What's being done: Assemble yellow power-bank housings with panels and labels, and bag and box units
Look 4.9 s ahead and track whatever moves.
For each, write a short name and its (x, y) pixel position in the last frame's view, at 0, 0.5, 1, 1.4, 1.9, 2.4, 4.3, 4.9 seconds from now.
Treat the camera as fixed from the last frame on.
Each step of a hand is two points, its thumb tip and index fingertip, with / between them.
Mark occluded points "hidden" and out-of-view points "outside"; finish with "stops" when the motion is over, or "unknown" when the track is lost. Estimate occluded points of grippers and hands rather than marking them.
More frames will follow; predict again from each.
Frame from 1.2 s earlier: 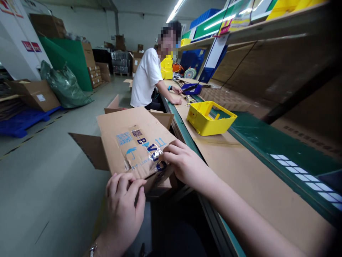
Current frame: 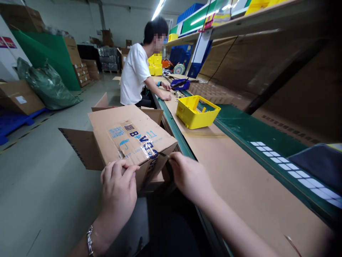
brown cardboard box with printed tape: (127, 148) (124, 144) (125, 140) (125, 140) (123, 143) (126, 144) (96, 142) (80, 187)
small metal cutter blade: (165, 155) (161, 155) (155, 156) (160, 157) (167, 159) (151, 153) (223, 189) (167, 172)
left hand: (133, 173)/(139, 167) (146, 171)/(149, 161) (143, 163)/(145, 155) (143, 162)/(145, 155) (138, 161)/(140, 156) (134, 164)/(135, 162) (115, 171)/(110, 162) (87, 199)/(86, 178)
right hand: (173, 161)/(171, 159) (162, 163)/(160, 163) (157, 163)/(156, 161) (153, 171)/(152, 168) (164, 159)/(159, 151) (151, 157)/(153, 152) (211, 185)/(219, 197) (176, 177)/(178, 185)

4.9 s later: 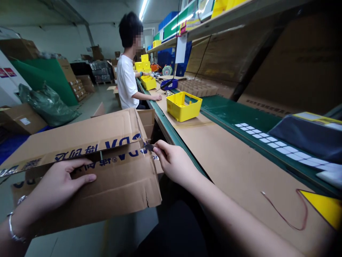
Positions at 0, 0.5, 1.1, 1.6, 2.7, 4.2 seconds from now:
brown cardboard box with printed tape: (91, 168) (94, 162) (127, 172) (129, 186) (127, 186) (81, 184)
small metal cutter blade: (150, 147) (156, 158) (144, 174) hidden (162, 208) (123, 175)
left hand: (96, 173)/(94, 164) (101, 172)/(100, 164) (106, 193)/(113, 195) (105, 198)/(110, 194) (105, 184)/(91, 189) (51, 172)/(45, 149)
right hand: (156, 149)/(158, 155) (164, 156)/(167, 162) (142, 179)/(137, 173) (152, 219)/(141, 196) (168, 198)/(165, 191) (131, 171)/(135, 170)

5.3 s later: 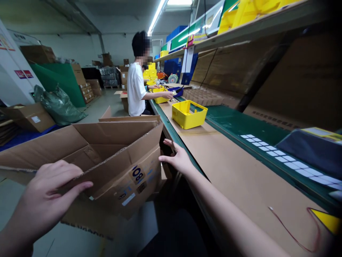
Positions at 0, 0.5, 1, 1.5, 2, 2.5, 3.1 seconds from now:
brown cardboard box with printed tape: (96, 171) (95, 172) (107, 162) (100, 161) (109, 191) (108, 217) (131, 209)
small metal cutter blade: (173, 147) (153, 156) (146, 162) (132, 170) (116, 170) (91, 170) (148, 168)
right hand: (159, 156)/(165, 139) (140, 168)/(146, 155) (145, 168)/(149, 167) (135, 172)/(142, 172) (128, 194)/(129, 183) (123, 214)/(128, 205) (158, 210)/(152, 204)

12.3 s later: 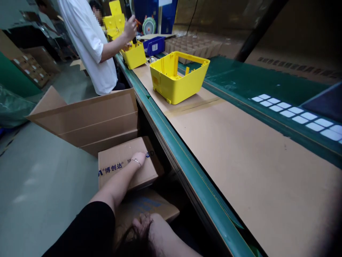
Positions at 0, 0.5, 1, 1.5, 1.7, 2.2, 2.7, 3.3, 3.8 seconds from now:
brown cardboard box with printed tape: (142, 211) (142, 210) (142, 210) (141, 210) (140, 209) (136, 211) stops
small metal cutter blade: (148, 155) (148, 155) (148, 155) (146, 155) (143, 157) (134, 161) (132, 162) (133, 162) (134, 160)
left hand: (147, 160)/(145, 156) (147, 161)/(146, 157) (148, 161)/(146, 158) (145, 162)/(144, 158) (143, 163)/(141, 159) (135, 165)/(134, 162) stops
right hand: (137, 240)/(136, 228) (136, 240)/(135, 232) (138, 242)/(136, 229) (142, 240)/(138, 223) (142, 240)/(138, 224) (142, 235)/(137, 222) (139, 234)/(136, 224) (141, 233)/(138, 225) (145, 233)/(139, 225)

